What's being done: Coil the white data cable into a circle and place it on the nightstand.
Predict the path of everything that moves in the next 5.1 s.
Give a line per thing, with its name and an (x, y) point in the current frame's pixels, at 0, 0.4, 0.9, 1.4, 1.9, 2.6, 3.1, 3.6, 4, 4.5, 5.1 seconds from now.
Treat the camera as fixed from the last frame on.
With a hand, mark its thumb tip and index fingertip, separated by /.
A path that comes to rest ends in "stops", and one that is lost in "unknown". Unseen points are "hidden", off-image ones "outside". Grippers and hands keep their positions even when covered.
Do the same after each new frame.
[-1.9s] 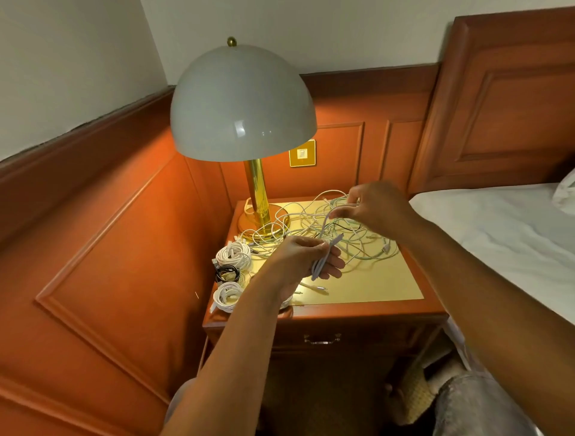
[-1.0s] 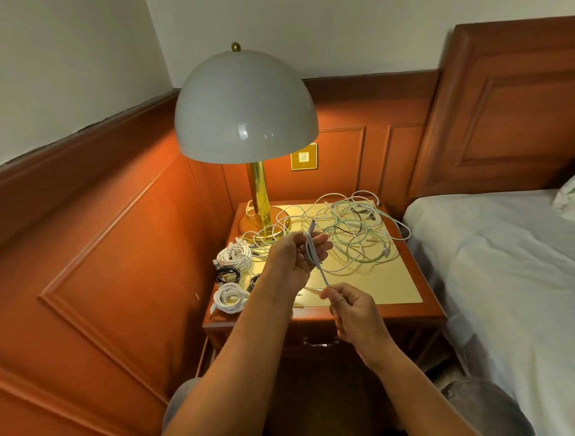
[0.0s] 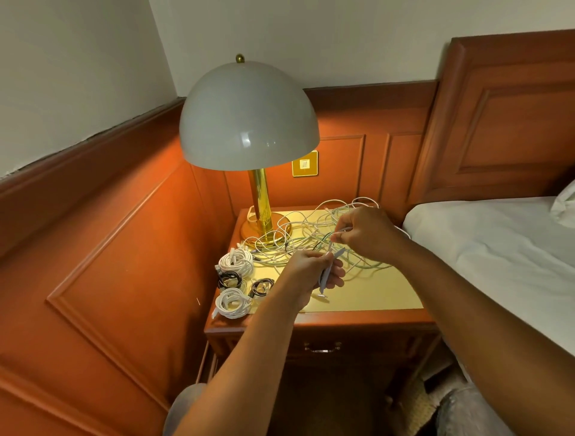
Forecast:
white data cable with a lavender tint: (327, 270) (329, 262) (325, 266) (322, 264) (335, 266) (332, 272) (333, 279) (343, 268) (341, 269) (339, 277) (327, 280)
left hand: (330, 254)/(341, 268) (325, 250)/(339, 252) (321, 255)/(332, 256) (319, 262)/(328, 265) (310, 255)/(317, 244) (323, 259)/(322, 262) (325, 264)/(325, 273) (328, 256)/(328, 261) (327, 256)/(325, 262) (328, 261)/(324, 267) (316, 265)/(312, 271)
right hand: (329, 235)/(334, 238) (321, 277)/(327, 256) (323, 275)/(327, 262) (325, 271)/(324, 264) (344, 261)/(346, 254) (346, 249)/(341, 245) (348, 246)/(345, 245) (361, 245)/(352, 240) (358, 254)/(350, 249) (356, 268)/(340, 271) (346, 295)/(346, 273)

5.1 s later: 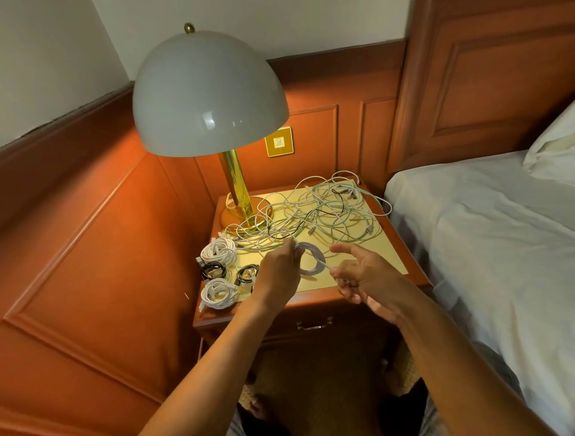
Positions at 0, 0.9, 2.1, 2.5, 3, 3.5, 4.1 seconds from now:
white data cable with a lavender tint: (309, 259) (323, 250) (328, 273) (326, 275) (331, 288) (326, 286) (328, 284)
left hand: (297, 245)/(294, 252) (308, 243)/(315, 254) (318, 262)/(320, 266) (318, 270)/(318, 271) (321, 279)/(322, 283) stops
right hand: (328, 272)/(327, 250) (343, 257)/(335, 251) (335, 272)/(333, 265) (336, 270)/(335, 261) (331, 289)/(336, 276) (332, 283)/(329, 275) (336, 283)/(338, 278)

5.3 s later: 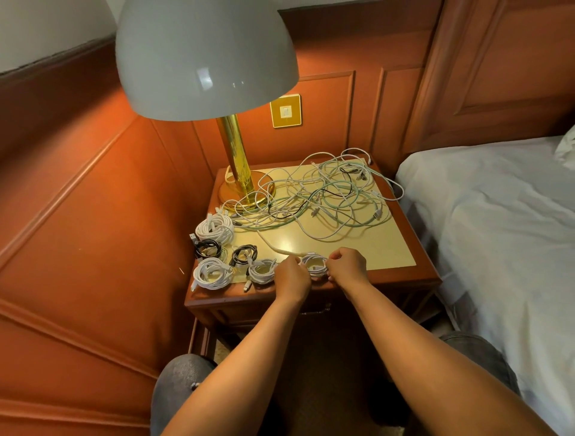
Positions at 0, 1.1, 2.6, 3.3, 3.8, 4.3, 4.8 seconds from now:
off-white data cable: hidden (342, 218) (337, 165) (308, 213) (301, 184) (295, 161) (307, 132)
left hand: (299, 263)/(301, 269) (328, 218)/(332, 224) (322, 171)/(321, 170) (303, 193)/(307, 191) (295, 162)/(307, 167) (291, 138)/(305, 151) (310, 148)/(318, 156)
right hand: (330, 262)/(325, 262) (368, 221)/(362, 211) (362, 147)/(352, 153) (321, 230)/(316, 230) (316, 212)/(312, 227) (309, 172)/(328, 187) (317, 94)/(336, 96)

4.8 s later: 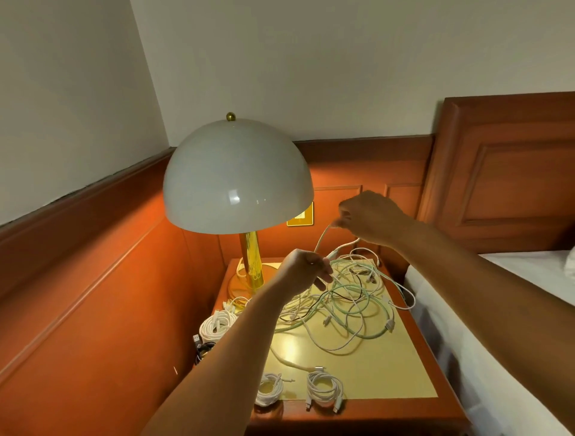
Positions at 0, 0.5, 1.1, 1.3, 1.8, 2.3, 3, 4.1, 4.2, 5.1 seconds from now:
off-white data cable: (320, 250) (333, 268) (319, 279) (324, 276) (321, 267) (316, 265) (324, 272) (319, 263) (320, 266) (316, 261)
left hand: (322, 264)/(329, 272) (325, 258)/(343, 257) (314, 261)/(329, 259) (318, 261)/(335, 264) (319, 269)/(331, 280) (309, 250)/(323, 249) (327, 263)/(338, 275) (316, 253)/(332, 252) (319, 254)/(334, 258) (313, 254)/(325, 250)
right hand: (330, 220)/(346, 222) (358, 303)/(346, 299) (335, 322)/(332, 343) (336, 292)/(341, 316) (323, 240)/(334, 239) (327, 296)/(323, 310) (330, 248)/(335, 254) (335, 290)/(327, 298) (329, 269)/(336, 287) (331, 281)/(332, 298)

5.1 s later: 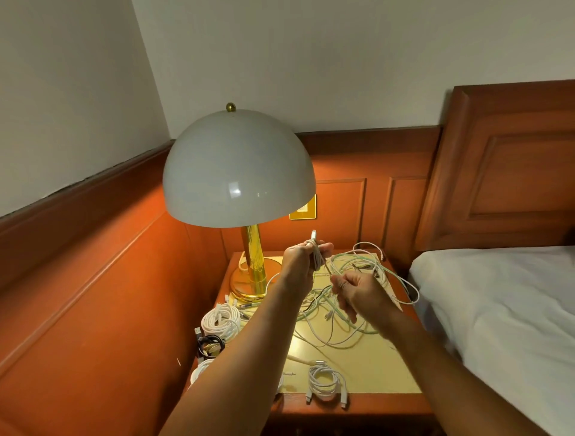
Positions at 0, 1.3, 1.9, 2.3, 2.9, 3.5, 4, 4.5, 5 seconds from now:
off-white data cable: (317, 255) (320, 263) (331, 273) (314, 339) (301, 394) (310, 384) (297, 381) (297, 385) (316, 390)
left hand: (314, 248)/(326, 245) (321, 253)/(333, 258) (326, 260)/(341, 259) (307, 336)/(313, 331) (288, 378)/(292, 377) (297, 384)/(303, 387) (292, 386)/(296, 389) (290, 386)/(293, 391) (304, 386)/(309, 397)
right hand: (333, 276)/(333, 294) (338, 256)/(337, 264) (337, 310)/(328, 317) (339, 351)/(334, 336) (306, 379)/(297, 386) (323, 369)/(318, 371) (346, 383)/(333, 389) (346, 403)/(346, 386) (332, 359)/(328, 346)

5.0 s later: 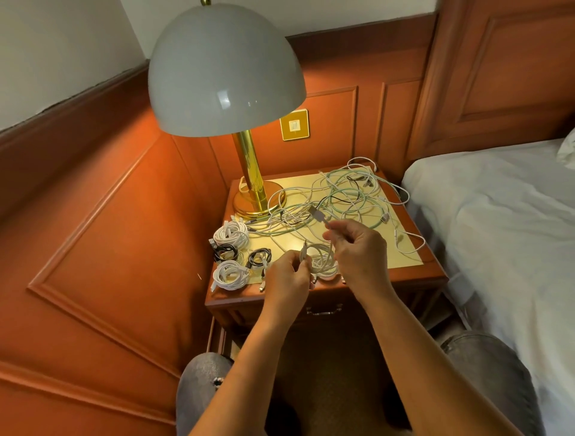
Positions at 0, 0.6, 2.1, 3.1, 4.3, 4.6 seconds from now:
off-white data cable: (319, 257) (324, 257) (311, 265) (329, 255) (335, 259) (335, 263)
left hand: (309, 257)/(313, 264) (303, 265)/(318, 261) (308, 270)/(319, 264) (314, 255)/(322, 261) (325, 262)/(330, 270) (328, 264)/(332, 273)
right hand: (330, 231)/(326, 222) (348, 247)/(334, 248) (310, 264)/(304, 252) (349, 249)/(337, 247) (349, 216)/(348, 221) (339, 237)/(350, 232)

